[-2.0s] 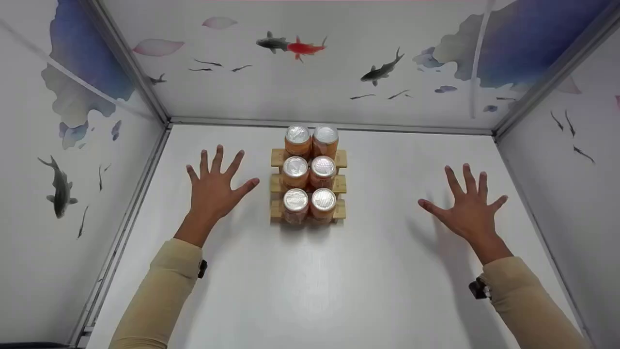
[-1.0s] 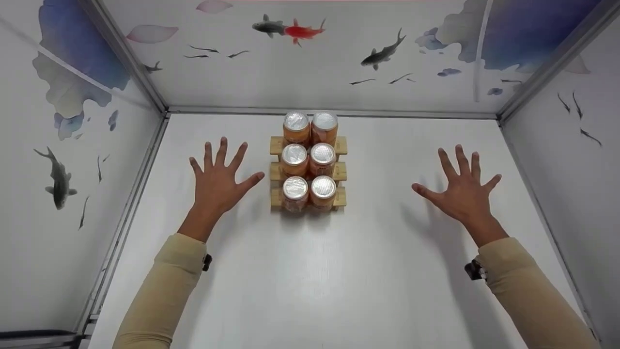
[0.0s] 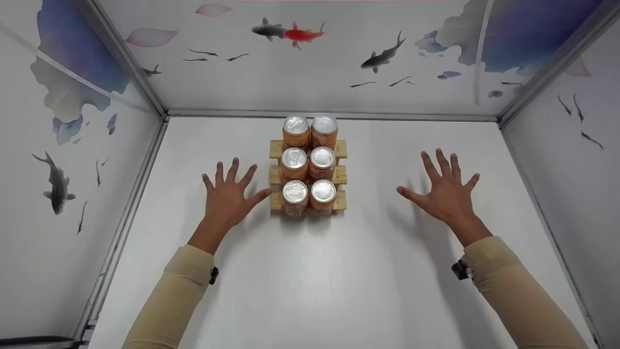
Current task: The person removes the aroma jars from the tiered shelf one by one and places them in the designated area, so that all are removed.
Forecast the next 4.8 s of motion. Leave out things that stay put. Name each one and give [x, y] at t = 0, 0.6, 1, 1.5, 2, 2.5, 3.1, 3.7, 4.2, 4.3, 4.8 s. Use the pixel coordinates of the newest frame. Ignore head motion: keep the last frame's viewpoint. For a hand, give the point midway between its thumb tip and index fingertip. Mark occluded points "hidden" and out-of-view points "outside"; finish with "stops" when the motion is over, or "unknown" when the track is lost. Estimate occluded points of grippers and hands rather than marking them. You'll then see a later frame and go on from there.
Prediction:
orange can with silver lid: [324, 197] [324, 197] [324, 197] [324, 197] [324, 197] [324, 197] [324, 196] [324, 197] [332, 195] [335, 195] [353, 190]
left hand: [269, 179] [279, 193] [281, 198] stops
right hand: [415, 172] [399, 172] [387, 173] [369, 177] [353, 185] [338, 194] [326, 195] [325, 195] [333, 196] [336, 195] [354, 190]

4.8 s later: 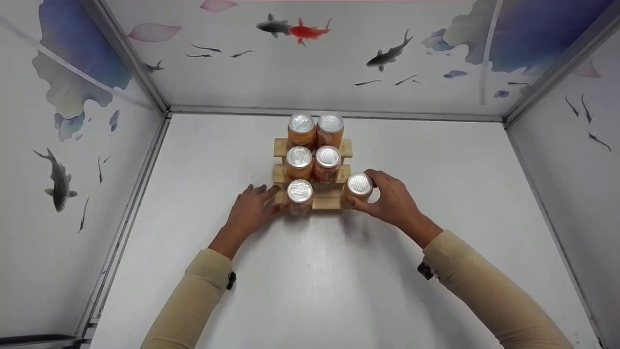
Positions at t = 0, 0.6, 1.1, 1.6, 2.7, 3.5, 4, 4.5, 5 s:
orange can with silver lid: [357, 190] [374, 180] [379, 175] stops
right hand: [359, 190] [376, 180] [382, 174] [382, 170] [379, 172] [383, 170] [377, 164] [359, 175] [344, 190]

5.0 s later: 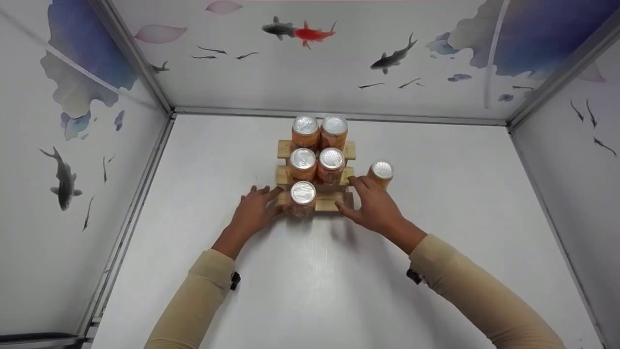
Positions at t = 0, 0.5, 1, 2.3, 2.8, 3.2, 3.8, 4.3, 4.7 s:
orange can with silver lid: [303, 199] [303, 199] [303, 199] [304, 198] [310, 198] [321, 200] [346, 200] [362, 196] [376, 194]
right hand: [347, 192] [333, 201] [318, 200] [306, 197] [312, 197] [323, 198] [348, 200] [366, 193] [380, 193]

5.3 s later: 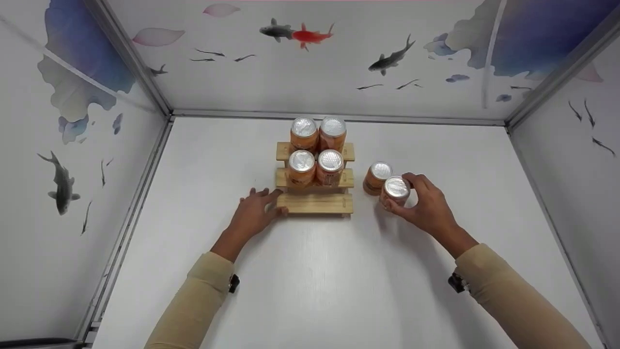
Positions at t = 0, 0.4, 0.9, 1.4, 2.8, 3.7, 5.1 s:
orange can with silver lid: [394, 193] [403, 188] [406, 179] stops
right hand: [399, 192] [407, 186] [411, 177] stops

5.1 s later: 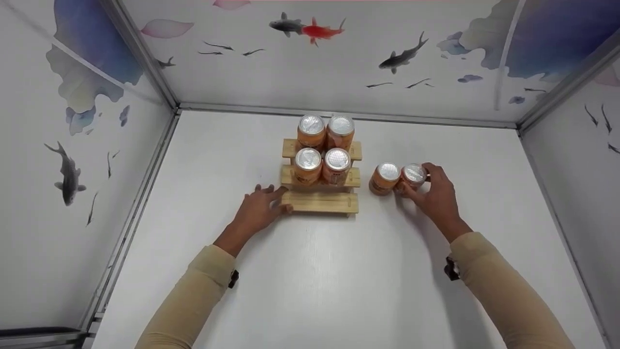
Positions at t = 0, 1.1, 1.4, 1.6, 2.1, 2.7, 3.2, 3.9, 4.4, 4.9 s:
orange can with silver lid: [336, 166] [336, 166] [336, 166] [336, 166] [336, 166] [336, 166] [336, 166] [336, 166] [340, 166] [355, 165]
right hand: [416, 178] [413, 171] [400, 164] [388, 163] [361, 166] [342, 167] [339, 166] [339, 164] [342, 164] [358, 164]

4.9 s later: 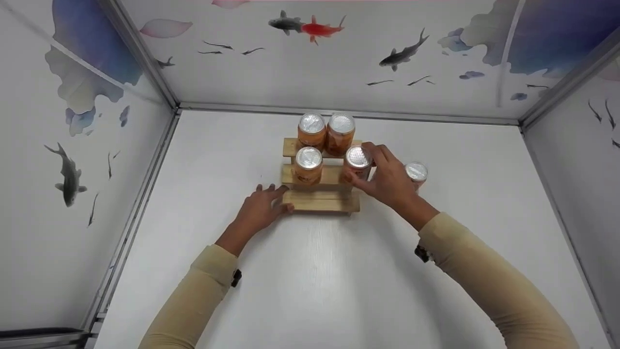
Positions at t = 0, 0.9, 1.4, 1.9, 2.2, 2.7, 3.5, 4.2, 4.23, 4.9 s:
orange can with silver lid: [356, 164] [395, 160] [417, 155] [432, 155] [441, 156] [450, 157] [445, 168] [440, 175] stops
right hand: [359, 162] [401, 157] [421, 151] [437, 150] [444, 151] [453, 152] [447, 163] [444, 171] stops

